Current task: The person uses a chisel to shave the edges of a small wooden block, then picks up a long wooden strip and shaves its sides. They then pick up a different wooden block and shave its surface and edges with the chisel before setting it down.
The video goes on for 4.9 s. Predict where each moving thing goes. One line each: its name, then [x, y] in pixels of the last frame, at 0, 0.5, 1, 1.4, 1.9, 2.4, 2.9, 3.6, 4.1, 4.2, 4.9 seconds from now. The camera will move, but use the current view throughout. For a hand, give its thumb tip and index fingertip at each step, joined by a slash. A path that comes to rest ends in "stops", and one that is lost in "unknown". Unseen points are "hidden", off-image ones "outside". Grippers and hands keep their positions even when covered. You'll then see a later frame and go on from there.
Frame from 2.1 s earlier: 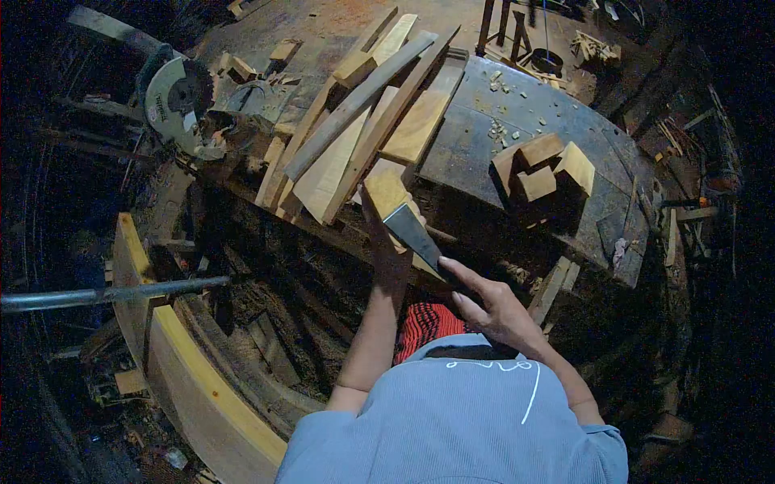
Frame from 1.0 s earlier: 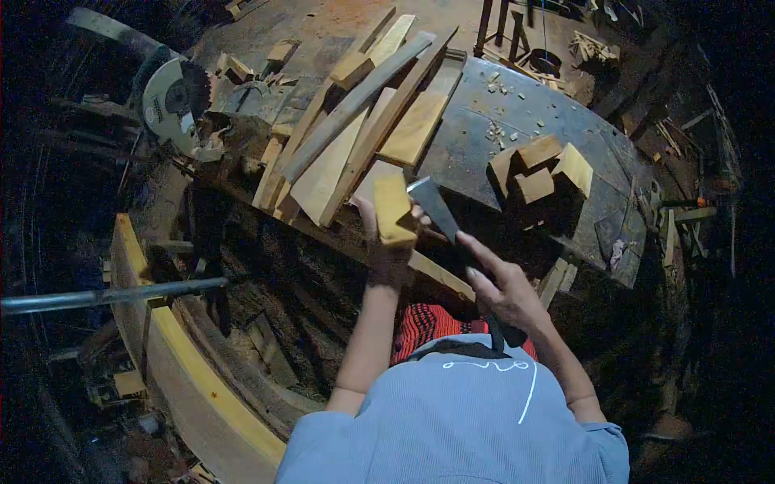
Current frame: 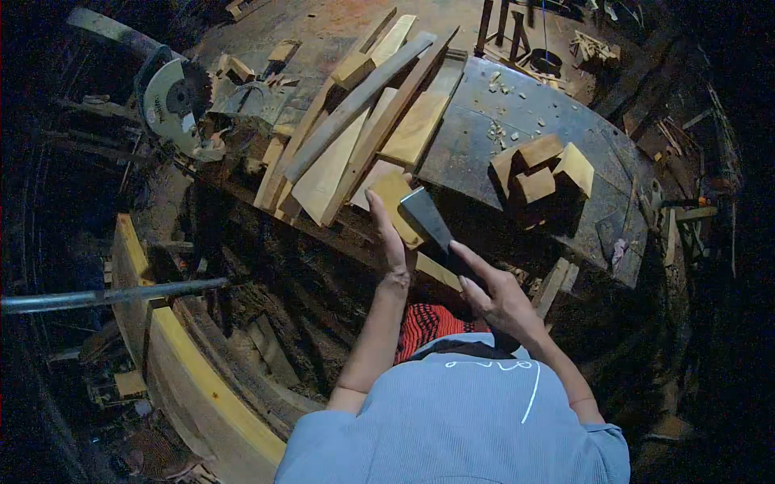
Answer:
wide steel chisel: [443, 241] [453, 221] [448, 257] [448, 251] [460, 230] [458, 258] [462, 246] [457, 256] [472, 223] [471, 237] [462, 246]
small yellow wooden block: [398, 207] [430, 229] [388, 193] [412, 192] [414, 212] [395, 196] [414, 216] [409, 215] [427, 225] [407, 215] [425, 225]
left hand: [367, 194]/[394, 173] [392, 204]/[423, 196] [348, 182]/[388, 166] [371, 178]/[414, 163] [377, 194]/[402, 188] [358, 184]/[382, 181] [378, 199]/[397, 187] [376, 193]/[400, 190] [389, 207]/[414, 204] [369, 197]/[396, 192] [393, 195]/[416, 196]
right hand: [466, 286]/[458, 249] [470, 267]/[465, 225] [473, 302]/[465, 263] [471, 299]/[463, 259] [480, 273]/[476, 234] [477, 299]/[471, 261] [482, 291]/[477, 251] [476, 296]/[471, 259] [489, 264]/[485, 231] [490, 277]/[486, 240] [482, 286]/[478, 248]

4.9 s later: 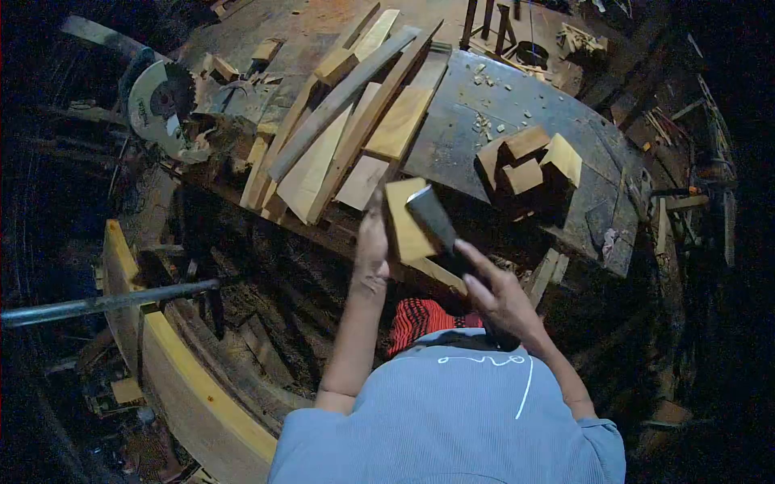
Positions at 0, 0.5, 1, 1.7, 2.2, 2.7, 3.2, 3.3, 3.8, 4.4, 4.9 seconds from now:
wide steel chisel: [448, 240] [459, 239] [453, 256] [440, 249] [440, 245] [444, 232] [457, 231] [468, 221] [475, 250] [488, 215] [555, 217]
small yellow wooden block: [409, 220] [396, 208] [394, 204] [400, 201] [402, 192] [406, 199] [412, 202] [429, 215] [407, 192] [440, 197] [502, 185]
left hand: [376, 191]/[400, 190] [377, 200]/[382, 186] [406, 218]/[386, 190] [411, 212]/[390, 188] [412, 209]/[391, 185] [412, 215]/[397, 193] [424, 213]/[404, 190] [439, 229]/[424, 203] [382, 182]/[393, 177] [422, 188]/[436, 184] [507, 171]/[493, 161]
right hand: [469, 280]/[464, 242] [478, 281]/[473, 246] [477, 299]/[469, 258] [462, 295]/[454, 257] [461, 286]/[454, 252] [465, 272]/[458, 237] [474, 269]/[468, 236] [482, 256]/[477, 224] [487, 286]/[483, 256] [496, 254]/[493, 223] [551, 250]/[561, 219]

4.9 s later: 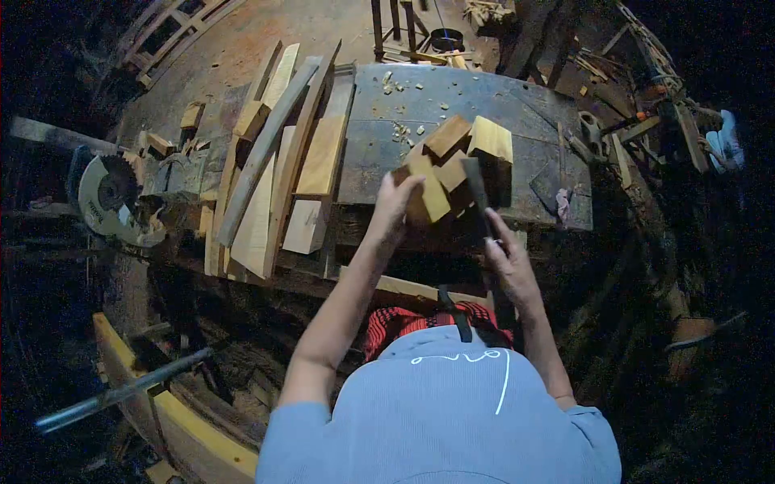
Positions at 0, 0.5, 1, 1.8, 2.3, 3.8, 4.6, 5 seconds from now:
wide steel chisel: [483, 208] [504, 229] [475, 215] [442, 229] [436, 240] [491, 339] [476, 319] [470, 301]
small yellow wooden block: [425, 192] [449, 141] stops
long reddish-brown wooden strip: [294, 154] [294, 154] [294, 154] [338, 145] [378, 162] [425, 177] stops
left hand: [423, 179]/[411, 171] [467, 136]/[440, 120] [289, 204]/[267, 195] [326, 242]/[337, 253] [367, 242]/[375, 243] [425, 220]/[431, 210] [413, 224]/[421, 208] [417, 230]/[427, 215]
right hand: [488, 242]/[491, 208] [506, 264]/[509, 236] [483, 248]/[484, 218] [455, 261]/[453, 234] [449, 273]/[446, 243] [524, 387]/[508, 347] [501, 360]/[490, 320] [495, 338]/[482, 301]

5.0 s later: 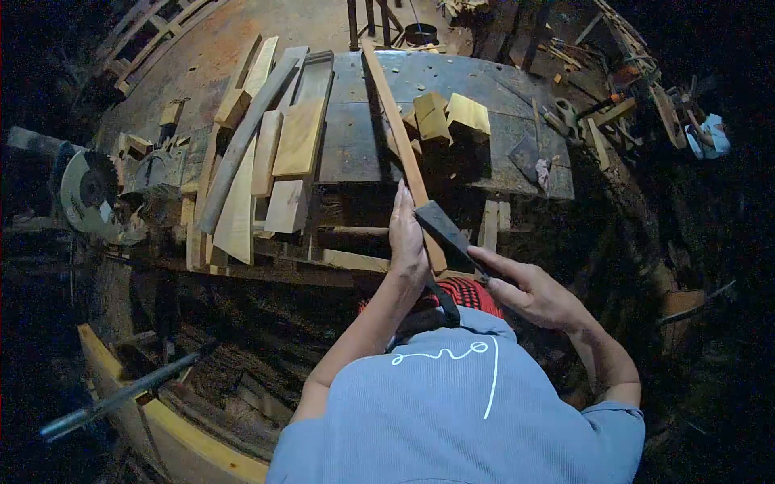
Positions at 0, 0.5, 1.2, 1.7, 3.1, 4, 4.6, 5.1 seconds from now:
wide steel chisel: [464, 248] [450, 246] [447, 240] [447, 250] [371, 210] [370, 194] [366, 243] [424, 225]
long reddish-brown wooden strip: [403, 145] [397, 147] [398, 143] [397, 141] [327, 186] [326, 178] [339, 182] [373, 178]
left hand: [403, 188]/[411, 176] [399, 188]/[406, 175] [398, 186]/[405, 173] [394, 187]/[403, 176] [296, 247]/[311, 235] [305, 252]/[313, 230] [309, 229]/[321, 218] [351, 229]/[362, 217]
right hand: [495, 285]/[476, 248] [479, 288]/[464, 249] [476, 281]/[462, 246] [474, 291]/[461, 252] [407, 204]/[377, 198] [385, 184]/[383, 175] [383, 232]/[380, 220] [435, 248]/[439, 253]

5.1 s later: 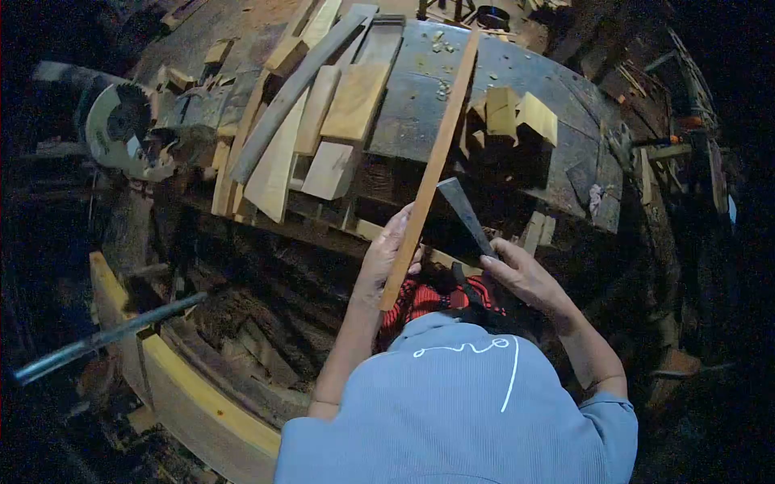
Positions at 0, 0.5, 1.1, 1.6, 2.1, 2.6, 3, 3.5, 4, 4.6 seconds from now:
wide steel chisel: [477, 232] [482, 213] [468, 181] [462, 178] [443, 184] [439, 112] [438, 118] [445, 161] [464, 216] [497, 287]
long reddish-brown wooden strip: [435, 167] [455, 160] [446, 157] [437, 158] [417, 180] [406, 192] [403, 187] [396, 196] [415, 153] [446, 135]
left hand: [401, 218]/[414, 205] [430, 214]/[440, 202] [420, 226]/[426, 223] [411, 260]/[407, 244] [385, 297]/[381, 280] [370, 317]/[368, 301] [368, 319]/[369, 304] [367, 311]/[359, 295] [402, 205]/[397, 189] [431, 160]/[438, 155]
right hand: [484, 260]/[484, 264] [480, 225]/[485, 234] [461, 186]/[466, 195] [453, 177]/[457, 190] [434, 184]/[440, 193] [432, 106]/[430, 115] [426, 115]/[429, 122] [437, 162]/[441, 173] [464, 223]/[461, 229] [509, 311]/[495, 302]

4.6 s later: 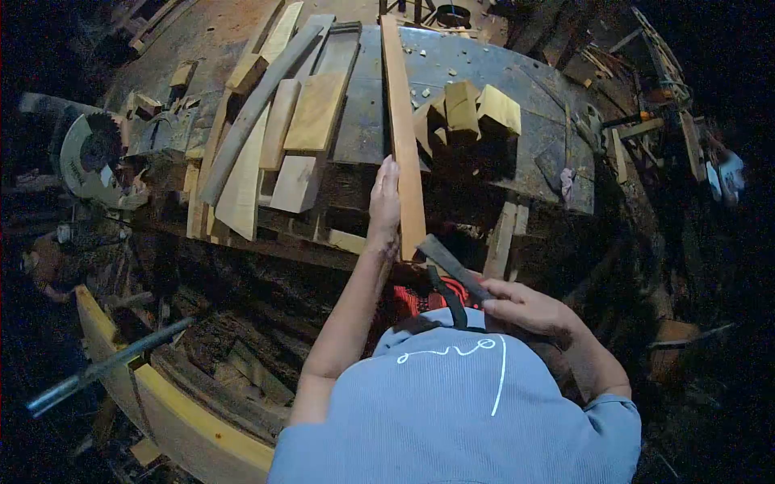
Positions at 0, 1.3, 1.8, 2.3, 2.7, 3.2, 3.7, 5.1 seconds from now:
wide steel chisel: [470, 282] [470, 282] [468, 245] [455, 238] [438, 230] [430, 229] [420, 235] [408, 196]
long reddish-brown wooden strip: [404, 136] [409, 131] [413, 133] [404, 139] [394, 151] [391, 153] [383, 162] [368, 185]
left hand: [390, 163]/[399, 157] [402, 163]/[415, 168] [404, 168]/[420, 171] [399, 187]/[408, 181] [380, 202]/[393, 195] [375, 209]/[386, 200] [373, 227]/[376, 213] [357, 262]/[359, 249]
right hand: [484, 305]/[470, 297] [480, 304]/[466, 297] [474, 262]/[468, 268] [460, 254]/[452, 258] [441, 239]/[435, 245] [431, 235]/[427, 242] [419, 235]/[418, 238] [403, 202]/[405, 208]

